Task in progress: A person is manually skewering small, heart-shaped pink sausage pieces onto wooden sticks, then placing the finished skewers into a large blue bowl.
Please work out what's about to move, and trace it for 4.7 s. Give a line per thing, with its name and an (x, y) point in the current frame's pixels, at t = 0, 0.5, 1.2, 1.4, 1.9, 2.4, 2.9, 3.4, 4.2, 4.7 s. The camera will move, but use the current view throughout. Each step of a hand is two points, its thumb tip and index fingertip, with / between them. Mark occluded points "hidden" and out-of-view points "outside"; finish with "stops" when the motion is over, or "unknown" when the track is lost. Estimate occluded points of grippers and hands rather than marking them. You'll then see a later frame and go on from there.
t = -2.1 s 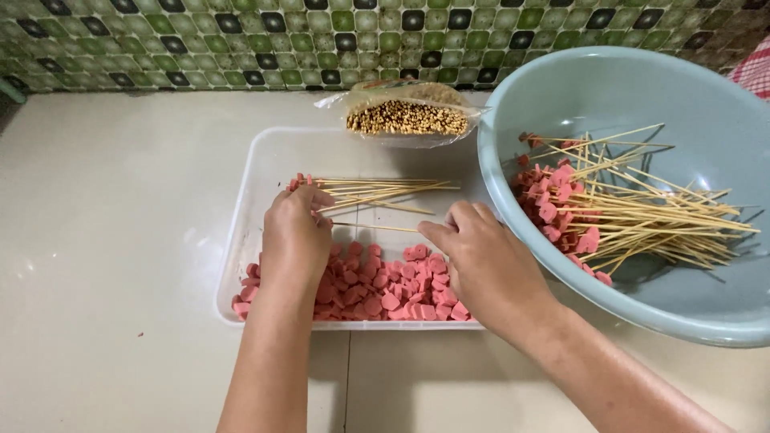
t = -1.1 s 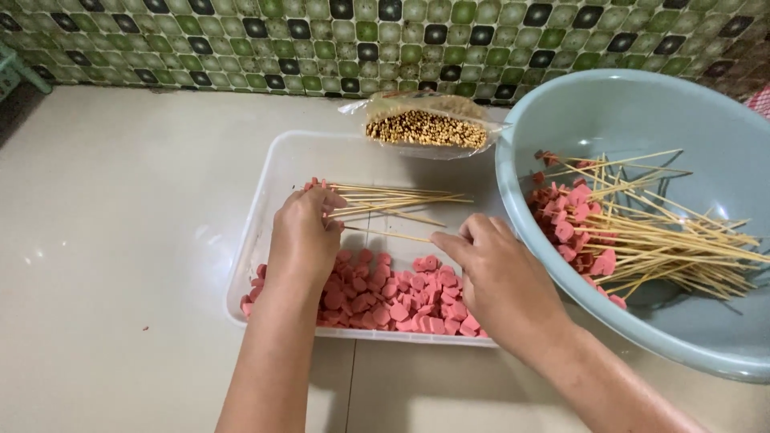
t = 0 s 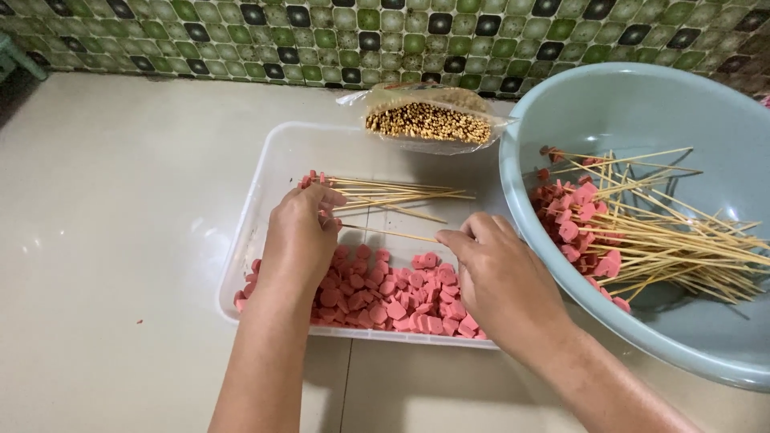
wooden skewer: (411, 237) (410, 236) (412, 235) (412, 236) (411, 235) (410, 229) (408, 229) (409, 226) (407, 229) (397, 210)
pink sausage piece: (336, 224) (336, 224) (338, 222) (339, 223) (338, 222) (339, 216) (336, 213) (339, 208) hidden hidden
left hand: (324, 224)/(342, 204) (321, 223)/(341, 205) (326, 221)/(340, 202) (329, 223)/(339, 201) (321, 223)/(337, 199) (320, 219)/(337, 195) (312, 218)/(334, 192) (327, 204)/(338, 189) (350, 209)/(360, 193) (324, 203)/(347, 211)

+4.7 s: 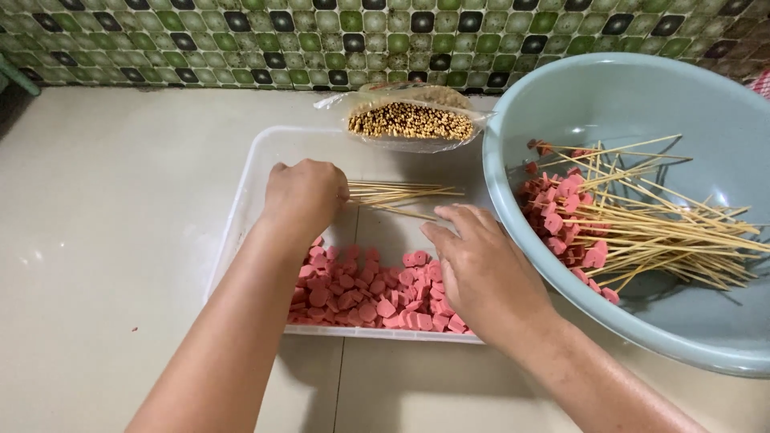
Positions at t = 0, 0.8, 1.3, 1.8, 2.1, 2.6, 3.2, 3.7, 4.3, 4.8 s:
wooden skewer: hidden hidden hidden hidden (436, 178) (452, 217) (410, 222) (400, 221) (395, 227) (394, 223)
left hand: (312, 204)/(336, 212) (416, 125)/(400, 110) (390, 147)/(394, 144) (430, 174)/(429, 170) (469, 233)/(462, 220) (442, 247)/(427, 268) (420, 277)/(411, 262) (420, 281)/(409, 262) (385, 224)/(396, 215) (351, 193)/(355, 179)
right hand: (452, 254)/(427, 224) (451, 256)/(438, 248) (451, 257)/(438, 247) (453, 219)/(430, 189) (443, 170)/(425, 190) (442, 211)/(421, 203) (429, 248)/(406, 246) (422, 248)/(402, 246) (437, 248)/(399, 232) (435, 257)/(397, 227)

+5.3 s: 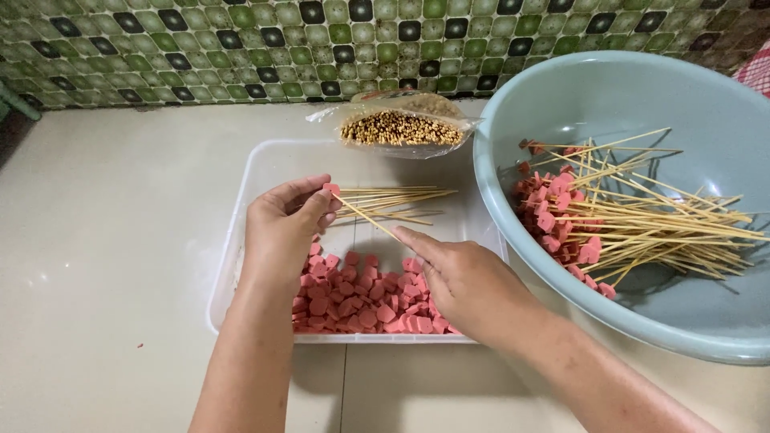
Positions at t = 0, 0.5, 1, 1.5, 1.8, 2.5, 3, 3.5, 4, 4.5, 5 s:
wooden skewer: (389, 233) (390, 234) (386, 231) (384, 233) (373, 225) (380, 212) hidden hidden hidden hidden hidden
left hand: (326, 199)/(325, 184) (334, 204)/(328, 185) (343, 200)/(334, 186) (385, 243)/(399, 217) (349, 222)/(360, 235) (339, 198)/(352, 202) (389, 153)/(408, 139) (376, 157)/(393, 146) (392, 146)/(408, 136) (400, 155)/(414, 153) (418, 186)/(432, 190)
right hand: (435, 267)/(396, 233) (437, 267)/(397, 236) (436, 267)/(396, 235) (432, 261)/(404, 246) (421, 263)/(399, 228) (414, 270)/(402, 243) (421, 273)/(423, 282) (413, 272)/(418, 277) (423, 276)/(440, 294) (410, 259)/(404, 247) (420, 228)/(408, 222)

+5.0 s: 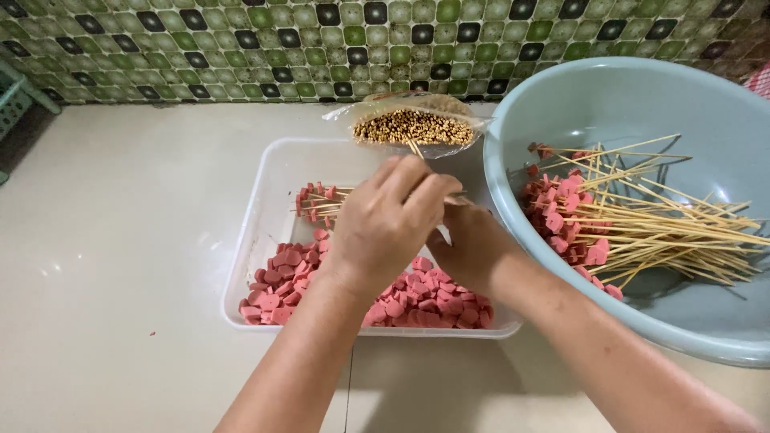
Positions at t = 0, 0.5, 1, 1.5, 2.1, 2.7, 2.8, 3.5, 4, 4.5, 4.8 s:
wooden skewer: (426, 166) (434, 184) (412, 205) (374, 186) (397, 249) (409, 267) (408, 268) (406, 272) (404, 271) (401, 270) (394, 267)
left hand: (433, 182)/(446, 186) (458, 226)/(459, 219) (406, 158)/(404, 182) (375, 191)/(377, 192) (389, 252)/(390, 251) (380, 262)/(383, 250) (372, 256)/(379, 249) (341, 242)/(344, 245) (353, 254)/(362, 251) (360, 259)/(372, 248) (355, 242)/(365, 220)
right hand: (431, 226)/(419, 219) (431, 180)/(421, 165) (412, 226)/(410, 196) (430, 221)/(420, 194) (415, 251)/(404, 247) (443, 271)/(417, 272) (434, 274)/(417, 277) (431, 275)/(425, 285) (434, 272)/(425, 287) (433, 272)/(420, 282) (429, 272)/(417, 279)

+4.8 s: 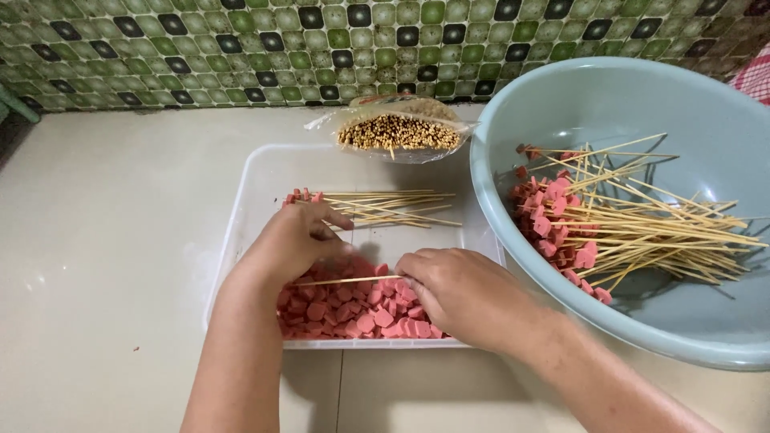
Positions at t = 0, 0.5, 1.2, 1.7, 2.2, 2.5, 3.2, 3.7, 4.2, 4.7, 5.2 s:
wooden skewer: (379, 278) (386, 232) (389, 228) (385, 229) (383, 229) (383, 230) (382, 227) (381, 218) hidden hidden hidden
left hand: (340, 251)/(351, 228) (309, 209)/(308, 191) (312, 202)/(302, 180) (320, 213)/(312, 184) (328, 203)/(325, 200) (352, 222)/(359, 199) (334, 226)/(346, 224) (372, 147)/(361, 146) (342, 131)/(339, 143) (403, 217)/(401, 217) (436, 264)/(414, 254)
right hand: (414, 281)/(403, 288) (445, 261)/(405, 238) (448, 266)/(403, 235) (448, 266)/(404, 236) (447, 263)/(406, 240) (446, 266)/(405, 240) (424, 268)/(406, 252) (428, 273)/(422, 271) (424, 271)/(415, 265) (419, 206)/(402, 225) (409, 188)/(397, 182)

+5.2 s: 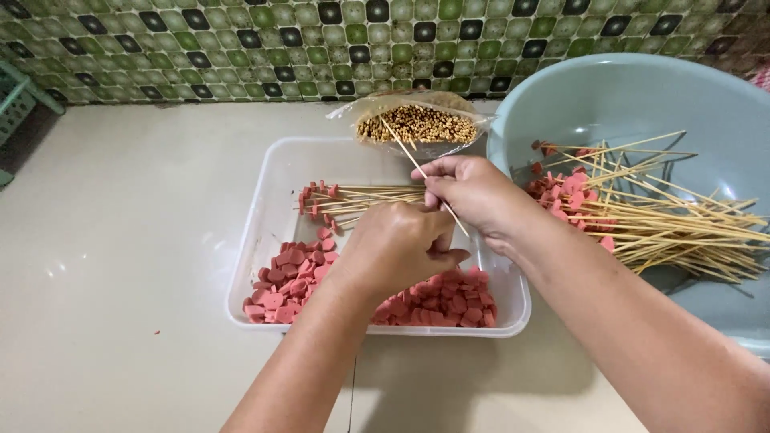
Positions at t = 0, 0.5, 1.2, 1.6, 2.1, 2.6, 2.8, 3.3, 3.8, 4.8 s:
wooden skewer: (425, 177) (419, 195) (403, 218) (421, 207) (419, 211) (413, 208) (412, 209) (410, 210) (412, 210) (406, 201)
left hand: (453, 257)/(431, 247) (438, 294)/(426, 269) (438, 279)/(422, 271) (443, 255)/(434, 264) (423, 236)/(416, 244) (349, 177)/(349, 181) (341, 168)/(344, 175) (341, 168)/(338, 172) (350, 169)/(347, 172) (328, 158)/(317, 164)
right hand: (427, 181)/(415, 175) (441, 228)/(422, 218) (441, 233)/(419, 237) (450, 225)/(428, 223) (458, 233)/(420, 210) (461, 234)/(415, 205) (457, 234)/(414, 206) (457, 237)/(413, 208) (457, 238)/(413, 210) (434, 214)/(418, 218)

